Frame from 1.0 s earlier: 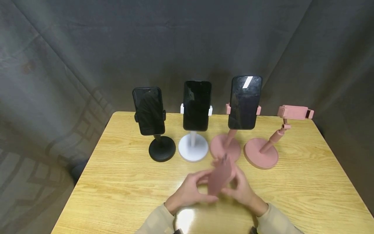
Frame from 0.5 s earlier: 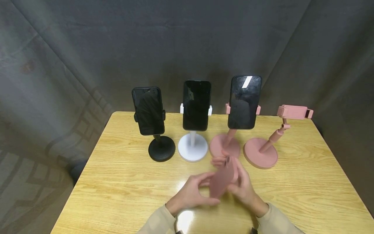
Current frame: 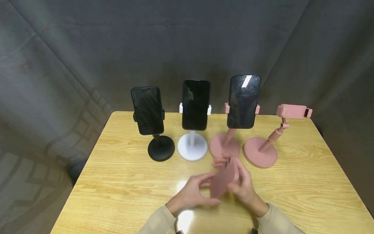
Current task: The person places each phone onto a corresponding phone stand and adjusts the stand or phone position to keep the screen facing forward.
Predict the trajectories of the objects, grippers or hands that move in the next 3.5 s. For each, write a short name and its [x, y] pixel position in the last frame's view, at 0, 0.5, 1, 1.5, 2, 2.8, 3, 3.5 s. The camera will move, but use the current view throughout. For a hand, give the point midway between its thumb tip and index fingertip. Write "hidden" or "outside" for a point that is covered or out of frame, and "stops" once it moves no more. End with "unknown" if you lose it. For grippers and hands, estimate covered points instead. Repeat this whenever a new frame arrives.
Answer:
phone in pink case: [223, 178] [227, 178] [234, 176] [246, 170] [264, 158] [303, 130] [313, 122] [313, 111]
left hand: [223, 190] [226, 191] [228, 188] [222, 182] [231, 175] [258, 153] [272, 145] [289, 123]
right hand: [228, 169] [230, 169] [236, 166] [251, 158] [272, 147] unknown

